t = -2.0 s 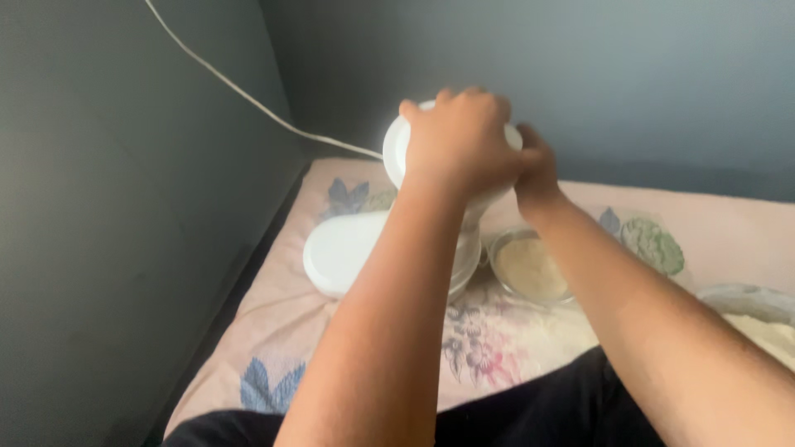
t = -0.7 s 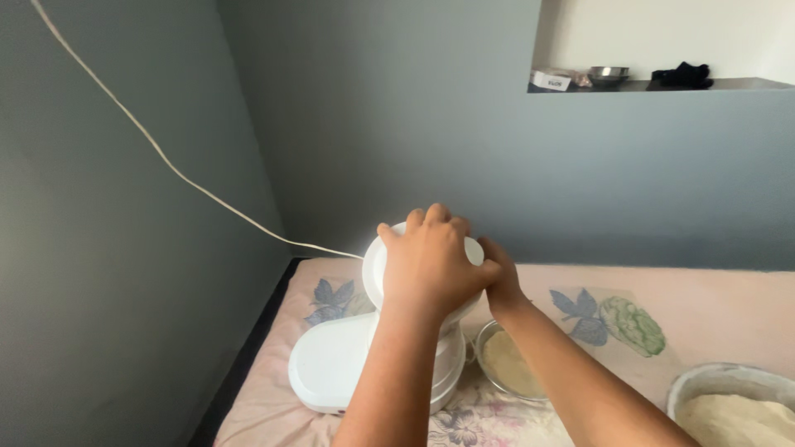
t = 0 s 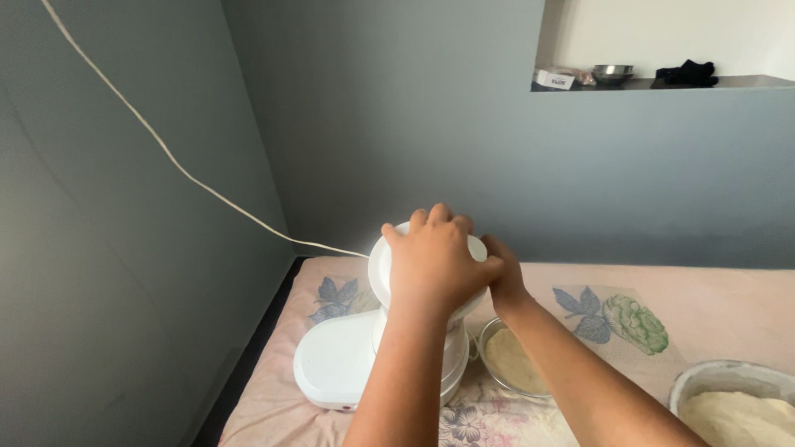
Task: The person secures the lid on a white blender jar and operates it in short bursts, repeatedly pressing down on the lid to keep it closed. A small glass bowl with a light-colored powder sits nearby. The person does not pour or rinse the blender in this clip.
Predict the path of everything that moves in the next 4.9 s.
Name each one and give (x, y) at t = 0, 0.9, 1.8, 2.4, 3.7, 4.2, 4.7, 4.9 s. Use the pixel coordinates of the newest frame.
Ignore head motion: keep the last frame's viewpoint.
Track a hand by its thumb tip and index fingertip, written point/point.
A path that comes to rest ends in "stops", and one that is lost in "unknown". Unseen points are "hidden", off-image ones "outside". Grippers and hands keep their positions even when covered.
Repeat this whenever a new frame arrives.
white blender with lidded steel jar: (419, 323) (419, 317) (417, 299) (422, 298) (424, 331) (421, 331) (425, 331) (427, 335)
left hand: (491, 264)/(467, 239) (487, 246)/(467, 232) (437, 211)/(421, 203) (419, 201)/(416, 209) (438, 227)/(428, 229) (427, 219)/(413, 231) stops
right hand: (481, 248)/(466, 249) (479, 240)/(467, 241) (388, 186)/(390, 193) (441, 192)/(448, 201) (463, 227)/(461, 243) (448, 216)/(448, 227) (448, 209)/(449, 224) (450, 208)/(452, 219)

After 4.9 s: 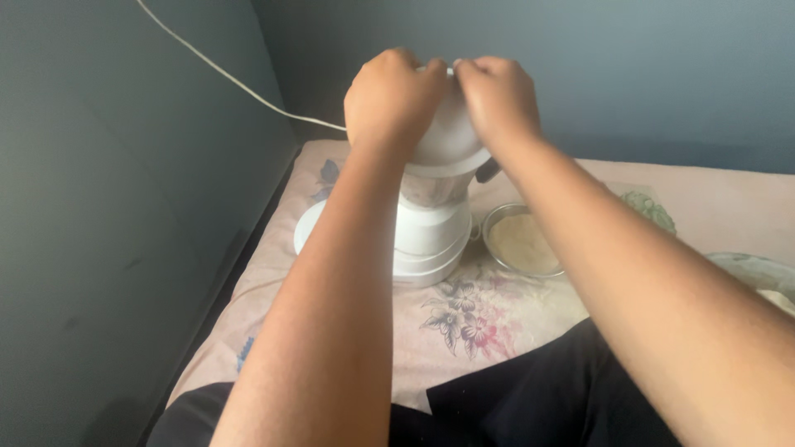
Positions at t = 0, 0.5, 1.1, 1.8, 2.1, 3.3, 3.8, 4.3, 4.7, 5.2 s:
white blender with lidded steel jar: (425, 202) (421, 200) (423, 178) (421, 191) (420, 200) (426, 191) (424, 191) (426, 199) (425, 205) (421, 196)
left hand: (435, 61)/(417, 81) (418, 48)/(413, 71) (421, 30)/(416, 49) (418, 43)/(411, 75) (413, 58)/(404, 80) (417, 52)/(401, 86) (429, 49)/(418, 73) (414, 57)/(396, 92) (403, 69)/(393, 101) (427, 58)/(404, 76)
right hand: (459, 54)/(460, 74) (450, 45)/(450, 53) (435, 43)/(438, 40) (437, 48)/(451, 76) (439, 58)/(443, 93) (435, 48)/(445, 84) (443, 48)/(461, 78) (424, 58)/(441, 88) (419, 71)/(434, 98) (448, 60)/(452, 81)

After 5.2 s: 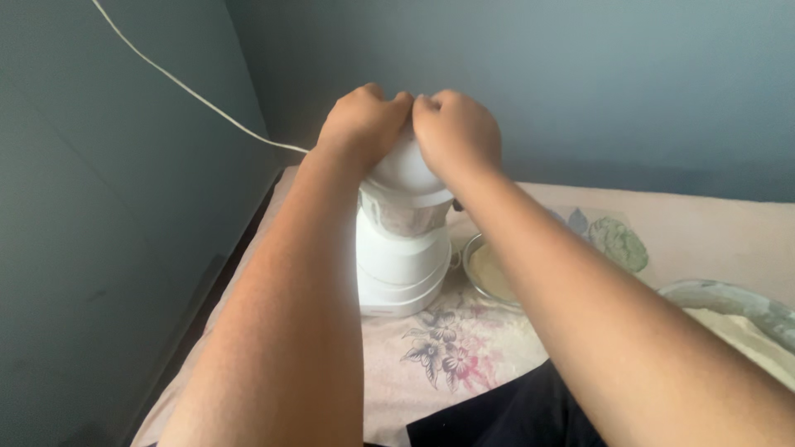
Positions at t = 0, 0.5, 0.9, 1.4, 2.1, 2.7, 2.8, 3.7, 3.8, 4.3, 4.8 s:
white blender with lidded steel jar: (401, 230) (398, 227) (401, 232) (400, 224) (396, 216) (388, 206) (392, 212) (397, 219) (397, 221) (400, 215) (395, 202)
left hand: (404, 98)/(382, 113) (402, 96)/(389, 114) (380, 101)/(374, 117) (367, 108)/(369, 120) (360, 118)/(359, 121) (360, 98)/(364, 121) (366, 106)/(370, 129) (353, 117)/(360, 141) (351, 115)/(354, 138) (371, 103)/(378, 117) (351, 117)/(347, 112)
right hand: (424, 100)/(429, 118) (415, 99)/(425, 112) (412, 96)/(422, 110) (436, 101)/(437, 126) (435, 91)/(432, 111) (427, 101)/(425, 114) (432, 102)/(428, 115) (417, 108)/(411, 122) (421, 113)/(420, 123) (415, 117)/(419, 104) (388, 101)/(376, 107)

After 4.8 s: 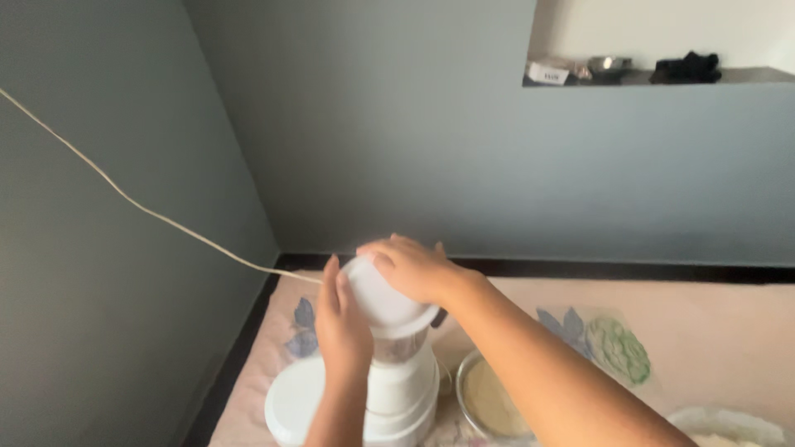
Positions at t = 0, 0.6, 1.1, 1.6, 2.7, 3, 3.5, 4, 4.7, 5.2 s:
white blender with lidded steel jar: (388, 360) (386, 370) (374, 358) (384, 359) (387, 368) (375, 365) (380, 398) (381, 371) (377, 367) (381, 351)
left hand: (339, 276)/(337, 259) (342, 270)/(327, 249) (313, 272)/(342, 254) (331, 282)/(343, 275) (395, 265)/(396, 246) (371, 234)/(362, 222) (357, 250)/(341, 262) (428, 257)/(388, 252) (412, 267)/(374, 247) (427, 294)/(417, 266)
right hand: (377, 256)/(365, 251) (367, 276)/(365, 246) (348, 281)/(346, 259) (359, 266)/(374, 248) (413, 262)/(423, 247) (389, 287)/(423, 255) (365, 431)/(426, 336) (389, 417)/(420, 321) (334, 276)/(342, 257) (339, 262)/(356, 256)

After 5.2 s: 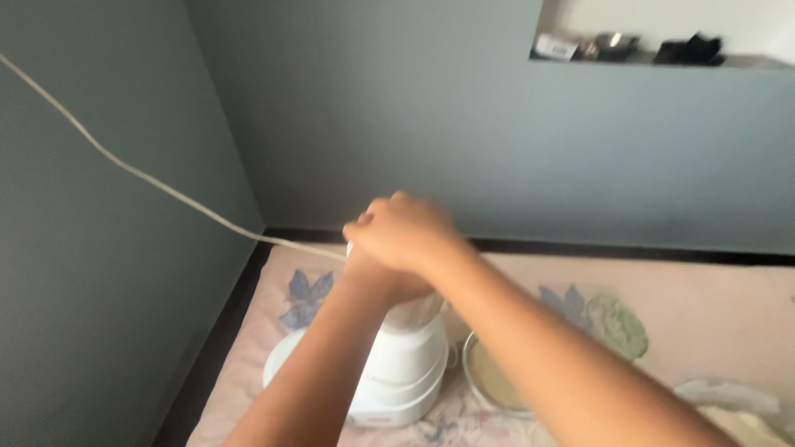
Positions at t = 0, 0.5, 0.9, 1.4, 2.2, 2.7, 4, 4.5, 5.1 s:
white blender with lidded steel jar: (395, 323) (401, 327) (408, 316) (413, 327) (403, 333) stops
left hand: (442, 265)/(430, 237) (449, 254)/(430, 243) (442, 234)/(434, 238) (443, 241)/(423, 227) (452, 253)/(441, 229) (445, 251)/(431, 237) (453, 253)/(440, 220) (455, 256)/(441, 232) (458, 246)/(429, 214)
right hand: (352, 231)/(367, 227) (364, 232)/(374, 232) (366, 227)/(369, 219) (394, 218)/(387, 216) (400, 209)/(393, 210) (403, 213)/(404, 210) (396, 210)/(397, 208) (391, 201)/(399, 210) (375, 219)/(388, 226)

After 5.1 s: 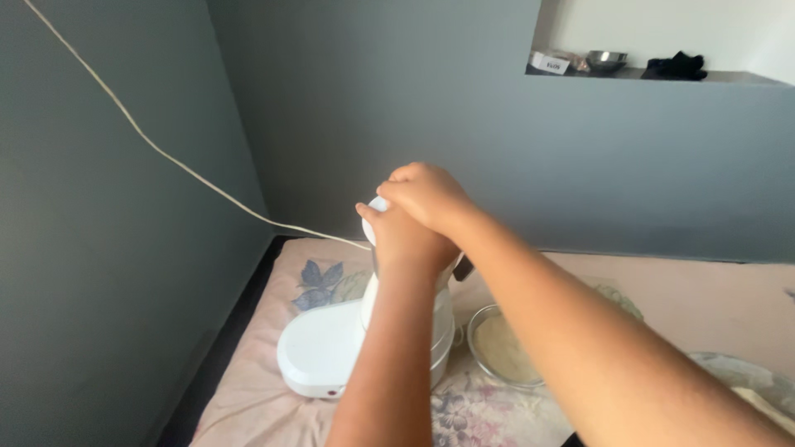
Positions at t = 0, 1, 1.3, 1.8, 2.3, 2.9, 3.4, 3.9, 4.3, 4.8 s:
white blender with lidded steel jar: (402, 292) (397, 300) (398, 298) (399, 291) (403, 288) (404, 297) (402, 314) (407, 299) (409, 286) (406, 289)
left hand: (453, 218)/(428, 191) (457, 234)/(427, 197) (456, 226)/(434, 204) (456, 215)/(436, 201) (460, 210)/(441, 195) (462, 225)/(441, 201) (462, 244)/(440, 210) (465, 222)/(442, 194) (473, 208)/(446, 182) (471, 213)/(449, 184)
right hand: (380, 188)/(391, 199) (378, 196)/(393, 216) (380, 193)/(389, 212) (390, 172)/(394, 192) (393, 167)/(396, 184) (392, 182)/(393, 197) (389, 199)/(391, 208) (397, 178)/(399, 193) (401, 162)/(401, 178) (401, 172)/(403, 189)

